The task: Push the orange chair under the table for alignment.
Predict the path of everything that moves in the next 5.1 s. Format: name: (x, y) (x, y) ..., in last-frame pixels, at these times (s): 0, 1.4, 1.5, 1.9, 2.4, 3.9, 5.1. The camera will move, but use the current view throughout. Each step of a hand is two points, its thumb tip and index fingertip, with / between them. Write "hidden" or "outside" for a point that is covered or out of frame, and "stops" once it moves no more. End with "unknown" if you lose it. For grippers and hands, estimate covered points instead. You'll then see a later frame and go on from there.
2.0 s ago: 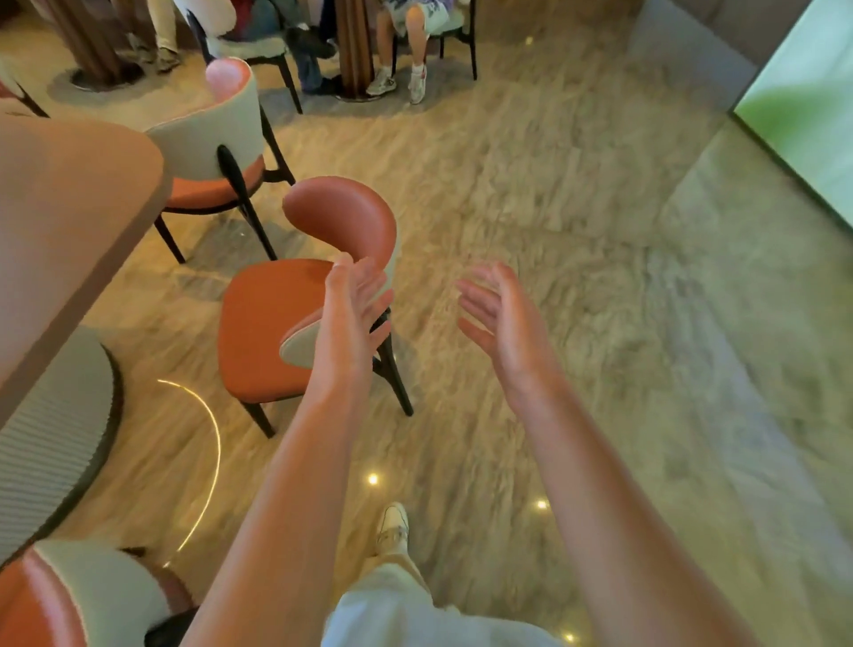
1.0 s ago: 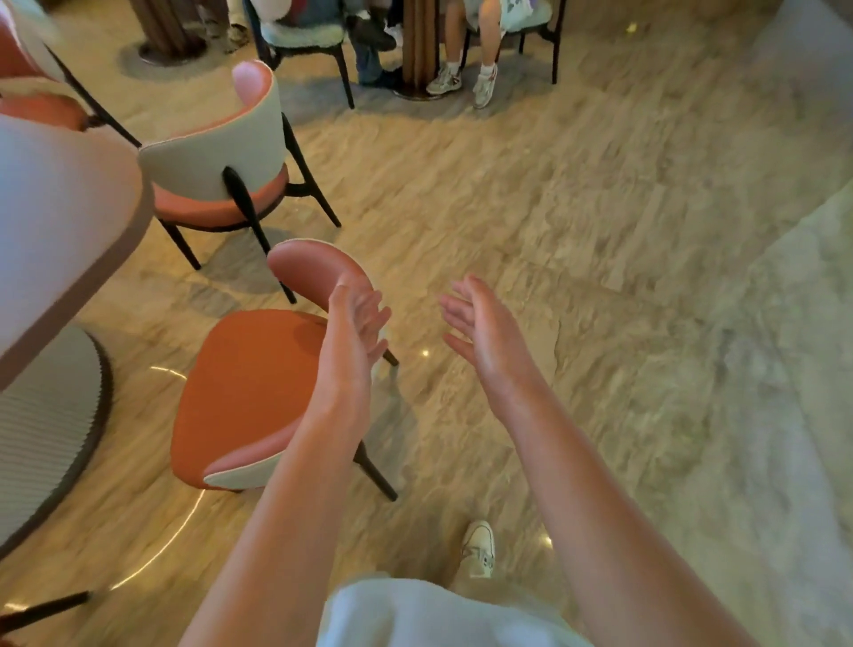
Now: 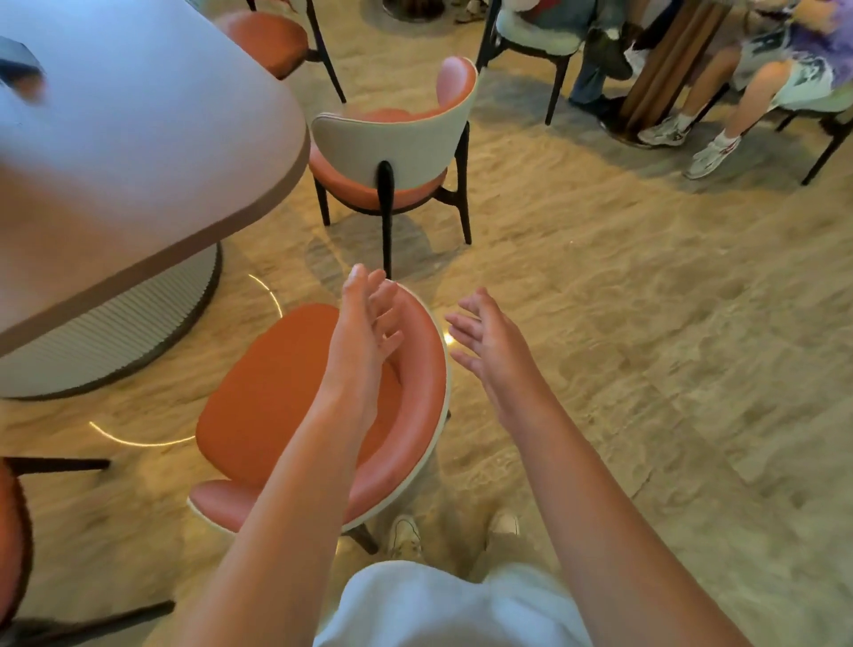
orange chair with curved cream back: (304, 407) (304, 407) (304, 407) (340, 408) (340, 411) (254, 400) (247, 395)
left hand: (361, 268)/(390, 271) (342, 503)/(343, 513) (346, 502)/(343, 520) (351, 494)/(337, 523) (353, 491)/(345, 512) (202, 477)/(199, 499) (194, 469)/(199, 495)
right hand: (475, 289)/(459, 297) (423, 361)/(426, 348) (431, 369)/(441, 351) (431, 375)/(447, 355) (418, 397)/(436, 386) (301, 395)/(310, 397) (283, 376)/(309, 389)

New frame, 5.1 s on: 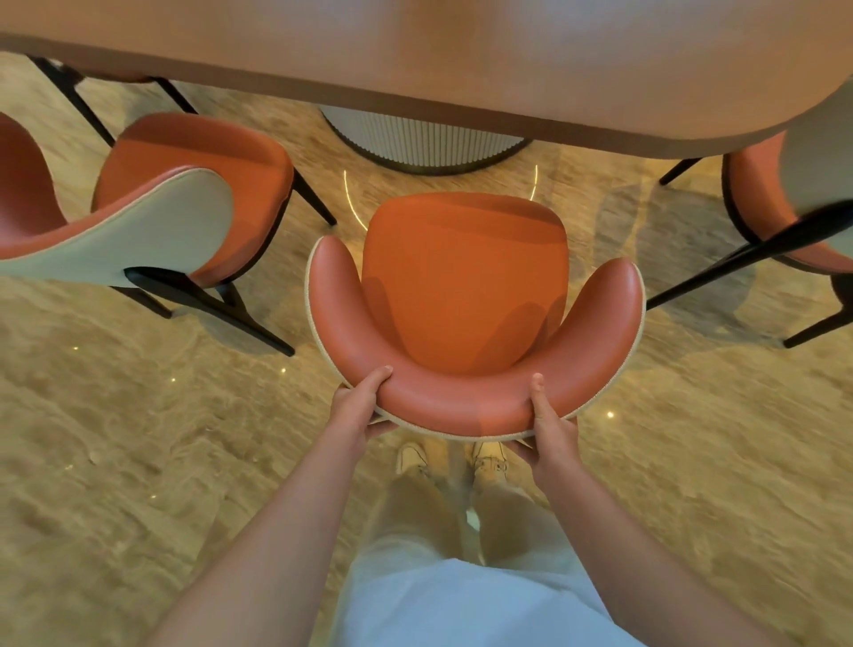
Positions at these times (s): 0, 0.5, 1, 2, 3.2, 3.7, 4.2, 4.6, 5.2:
orange chair with curved cream back: (468, 317) (461, 319) (448, 279) (444, 276) (438, 287) stops
left hand: (394, 368)/(377, 382) (380, 363)/(364, 370) (341, 290)/(326, 297) (337, 288)/(327, 296) (232, 115)/(351, 109) outside outside outside outside
right hand: (530, 374)/(531, 395) (522, 386)/(531, 403) (481, 336)/(487, 349) (475, 321)/(484, 344) (720, 73)/(627, 74) outside outside unknown

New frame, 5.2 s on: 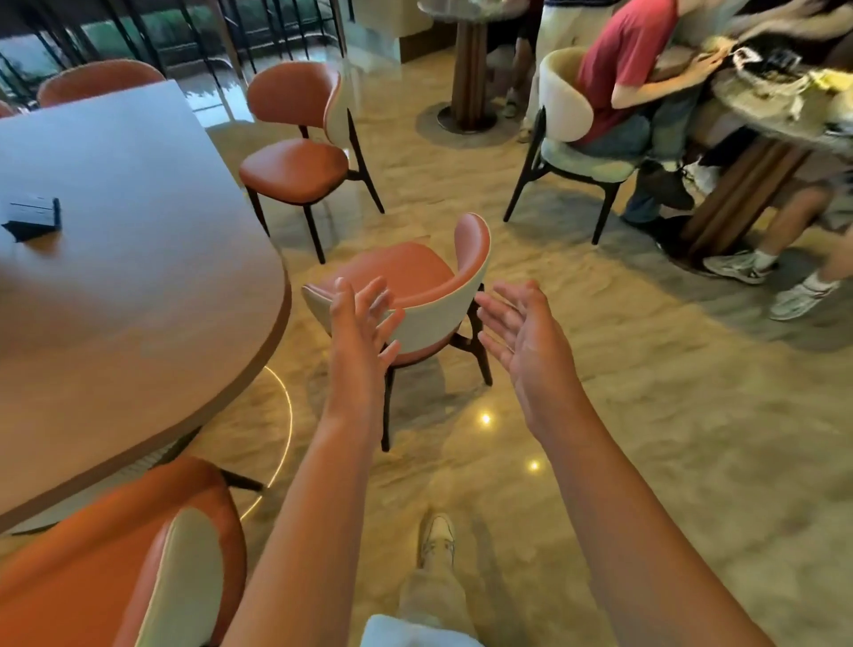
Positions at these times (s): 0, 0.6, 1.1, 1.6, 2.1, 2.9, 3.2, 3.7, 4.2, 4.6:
orange chair with curved cream back: (407, 300) (407, 300) (407, 300) (407, 300) (409, 305) (408, 315) (416, 310) (426, 294) stops
left hand: (345, 277)/(391, 271) (401, 157)/(424, 172) (409, 153)/(417, 164) (401, 227)/(410, 237) (393, 288)/(388, 301) (394, 296)/(386, 315) (415, 290)/(409, 310) (460, 261)/(457, 277) (463, 251)/(467, 267) (461, 254)/(464, 273)
right hand: (522, 279)/(488, 279) (501, 171)/(489, 185) (480, 147)/(471, 167) (459, 189)/(459, 201) (472, 237)/(487, 232) (470, 251)/(484, 256) (481, 234)/(490, 235) (491, 202)/(496, 203) stops

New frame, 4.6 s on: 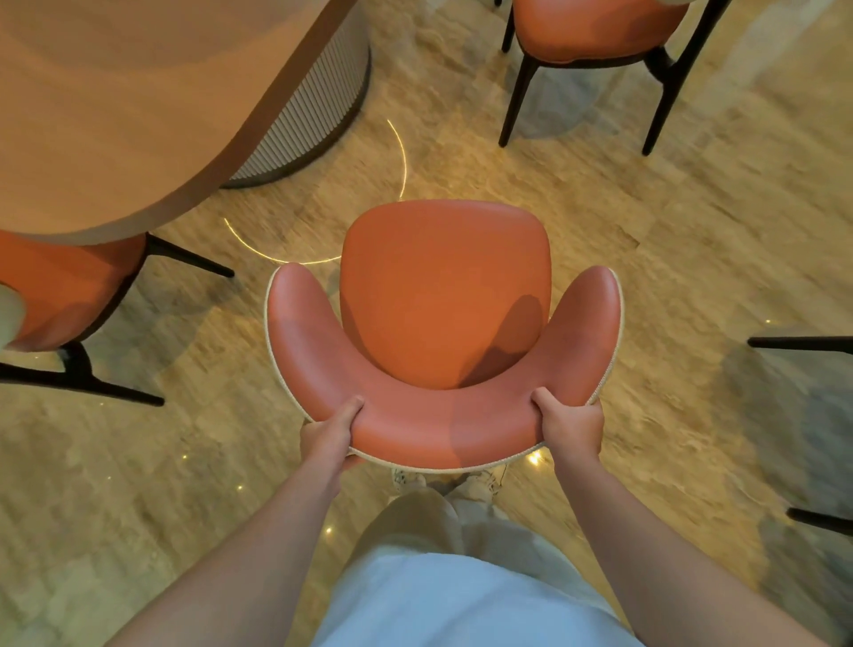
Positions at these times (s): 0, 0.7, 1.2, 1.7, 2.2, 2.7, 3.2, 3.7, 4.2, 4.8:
orange chair with curved cream back: (445, 331) (444, 332) (444, 332) (443, 326) (444, 329) (461, 317) (472, 303) stops
left hand: (363, 399)/(349, 413) (359, 396)/(346, 407) (362, 398)/(350, 405) (360, 399)/(355, 413) (342, 388)/(328, 406) (387, 393)/(376, 406) (471, 388)/(460, 402) (479, 377)/(471, 396) stops
right hand: (537, 390)/(566, 395) (534, 390)/(560, 392) (534, 390)/(559, 391) (517, 394)/(543, 419) (494, 405)/(526, 421) (549, 381)/(569, 381) (607, 311)/(620, 302) (610, 299)/(627, 290) (607, 301)/(626, 294) (603, 299)/(621, 295)

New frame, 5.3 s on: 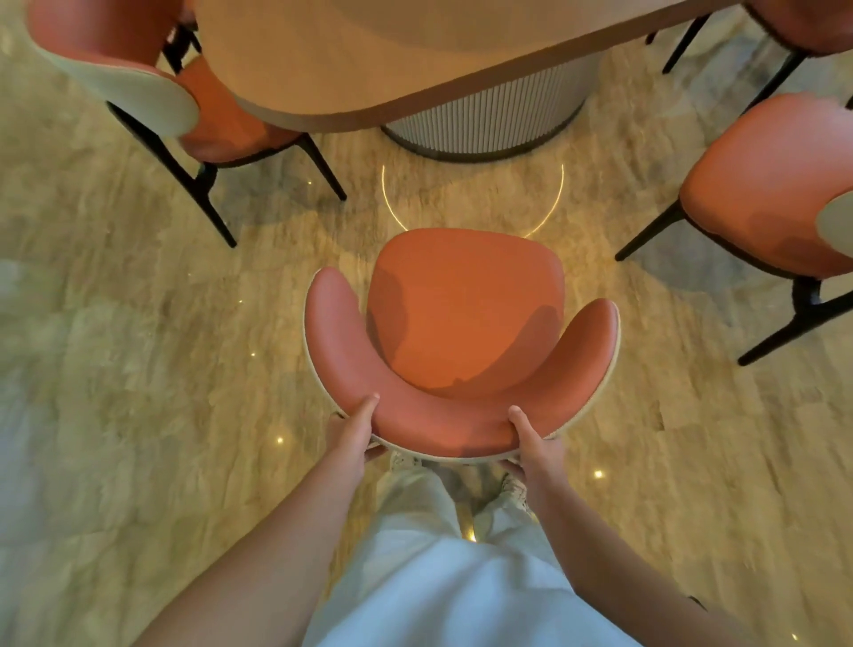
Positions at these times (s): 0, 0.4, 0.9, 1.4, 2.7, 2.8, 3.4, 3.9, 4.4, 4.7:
orange chair with curved cream back: (461, 343) (462, 341) (459, 341) (462, 305) (461, 248) (462, 247) (487, 251) (497, 244) (493, 252) (493, 252)
left hand: (379, 394)/(366, 409) (387, 396)/(373, 413) (386, 390)/(372, 407) (397, 352)/(388, 362) (426, 285)/(427, 298) (433, 286)/(429, 301) (482, 299)/(473, 314) (488, 295)/(479, 313) (470, 281)/(467, 291) (454, 221)/(468, 215)
right hand: (507, 406)/(522, 415) (528, 390)/(545, 402) (536, 392)/(550, 392) (560, 334)/(571, 335) (548, 260)/(562, 267) (529, 268)/(546, 277) (574, 276)/(580, 271) (585, 263)/(589, 269) (606, 246)/(606, 264) (656, 172)/(628, 181)

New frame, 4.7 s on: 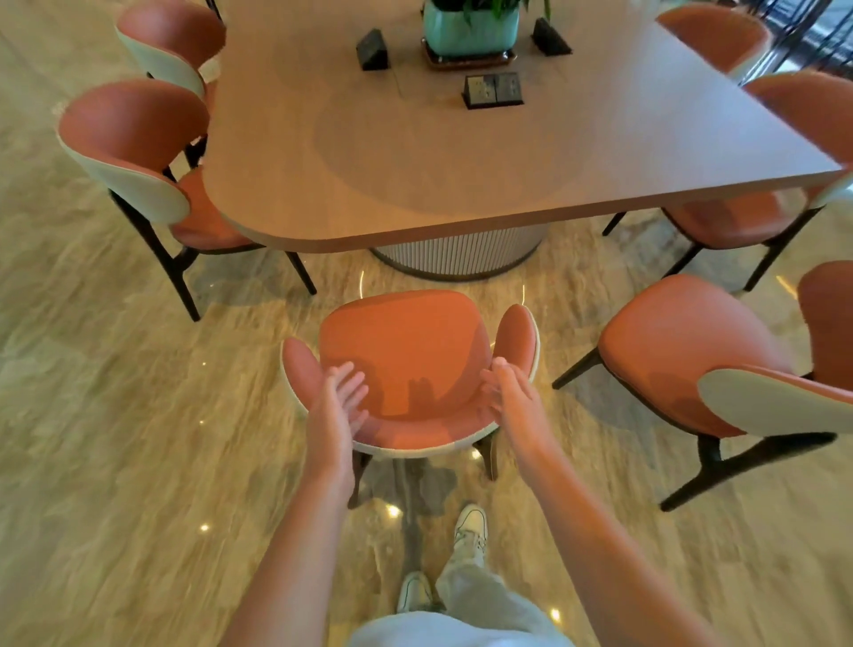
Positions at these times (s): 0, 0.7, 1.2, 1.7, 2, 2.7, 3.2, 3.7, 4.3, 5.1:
left hand: (332, 370)/(355, 361) (485, 278)/(513, 268) outside outside outside outside outside outside outside outside
right hand: (497, 357)/(482, 358) (752, 324)/(682, 307) outside outside outside outside outside outside outside outside

